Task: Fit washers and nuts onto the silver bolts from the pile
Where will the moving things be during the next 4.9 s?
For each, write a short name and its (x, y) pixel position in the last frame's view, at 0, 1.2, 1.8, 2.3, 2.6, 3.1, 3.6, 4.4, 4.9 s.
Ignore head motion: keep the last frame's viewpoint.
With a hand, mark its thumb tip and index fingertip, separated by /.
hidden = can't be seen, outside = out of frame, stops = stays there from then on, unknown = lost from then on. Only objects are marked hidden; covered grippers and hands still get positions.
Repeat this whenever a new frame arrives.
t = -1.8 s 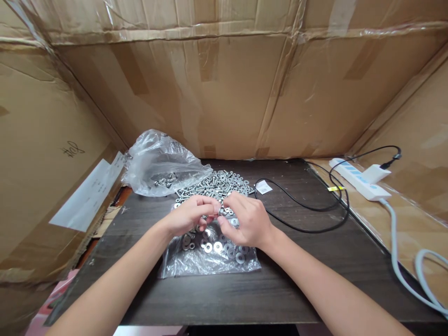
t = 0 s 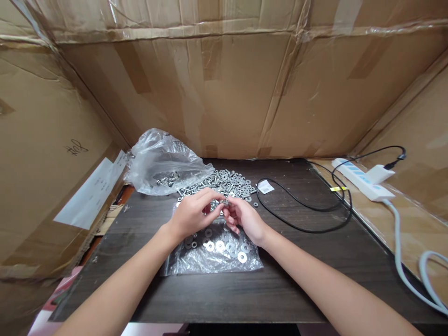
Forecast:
silver bolt with washer and nut: (226, 203) (224, 202) (222, 213) (224, 216) (226, 208) (225, 206) (228, 207) (221, 216) (225, 201)
left hand: (219, 204)/(223, 201) (224, 201)/(224, 198) (222, 211)/(220, 214) (224, 219)/(221, 223) (226, 208)/(225, 211) (221, 207)/(226, 205) (221, 209)/(228, 206) (223, 216)/(215, 221) (226, 205)/(223, 210)
right hand: (226, 196)/(227, 215) (225, 207)/(228, 208) (222, 218)/(225, 213) (221, 220)/(225, 218) (223, 212)/(230, 216) (225, 196)/(229, 215) (225, 196)/(231, 218) (221, 220)/(227, 218) (224, 205)/(234, 219)

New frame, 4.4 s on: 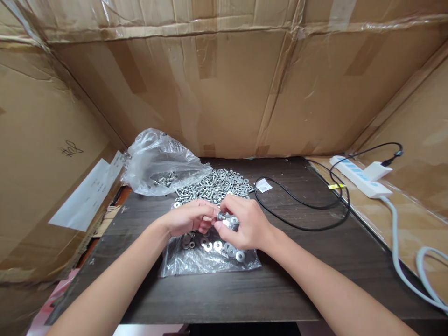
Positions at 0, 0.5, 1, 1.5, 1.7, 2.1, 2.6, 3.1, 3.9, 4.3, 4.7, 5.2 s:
silver bolt with washer and nut: (218, 216) (222, 201) (223, 206) (223, 208) (222, 207) (221, 211) (224, 202) (224, 201) (223, 206) (222, 207) (221, 204) (224, 203)
left hand: (221, 215)/(212, 221) (224, 205)/(221, 210) (220, 207)/(224, 205) (218, 208)/(224, 207) (218, 208)/(223, 207) (222, 209)/(217, 215) (227, 210)/(226, 208) (224, 205)/(223, 205) (219, 208)/(225, 207) (218, 208)/(223, 207) (223, 208)/(219, 208) (223, 207)/(221, 206)
right hand: (219, 220)/(224, 218) (221, 205)/(231, 218) (222, 197)/(226, 215) (220, 198)/(226, 218) (220, 196)/(226, 219) (220, 216)/(226, 215) (226, 203)/(232, 214) (221, 202)/(232, 216) (221, 196)/(225, 219) (222, 195)/(226, 219) (221, 213)/(225, 213) (222, 209)/(226, 215)

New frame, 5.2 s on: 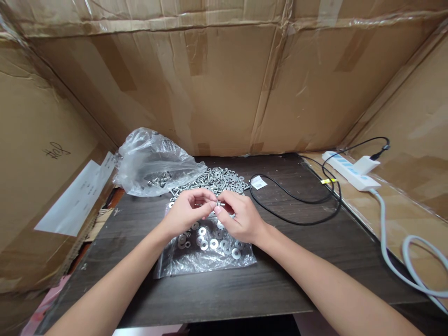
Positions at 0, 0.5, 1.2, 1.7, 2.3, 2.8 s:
right hand: (217, 208)/(221, 214) (217, 198)/(223, 215) (215, 202)/(219, 209) (216, 210)/(218, 211) (217, 199)/(225, 214) (215, 195)/(224, 213)

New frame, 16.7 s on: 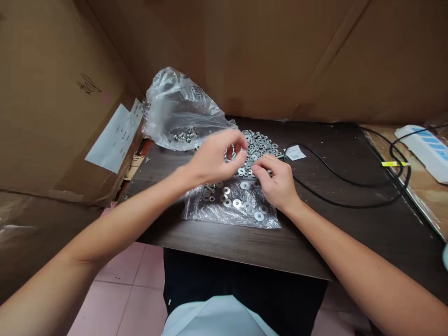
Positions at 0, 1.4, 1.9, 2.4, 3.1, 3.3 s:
silver bolt with washer and nut: (255, 172) (244, 176) (248, 180) (244, 189) (249, 181) (246, 178)
left hand: (246, 155)/(247, 150) (244, 177)/(239, 183) (244, 178)/(240, 180) (245, 191)/(223, 188) (245, 179)/(238, 181) (244, 179)/(238, 184)
right hand: (255, 166)/(256, 177) (248, 171)/(251, 183) (246, 167)/(257, 187) (238, 191)/(245, 194) (244, 171)/(254, 188) (245, 170)/(253, 191)

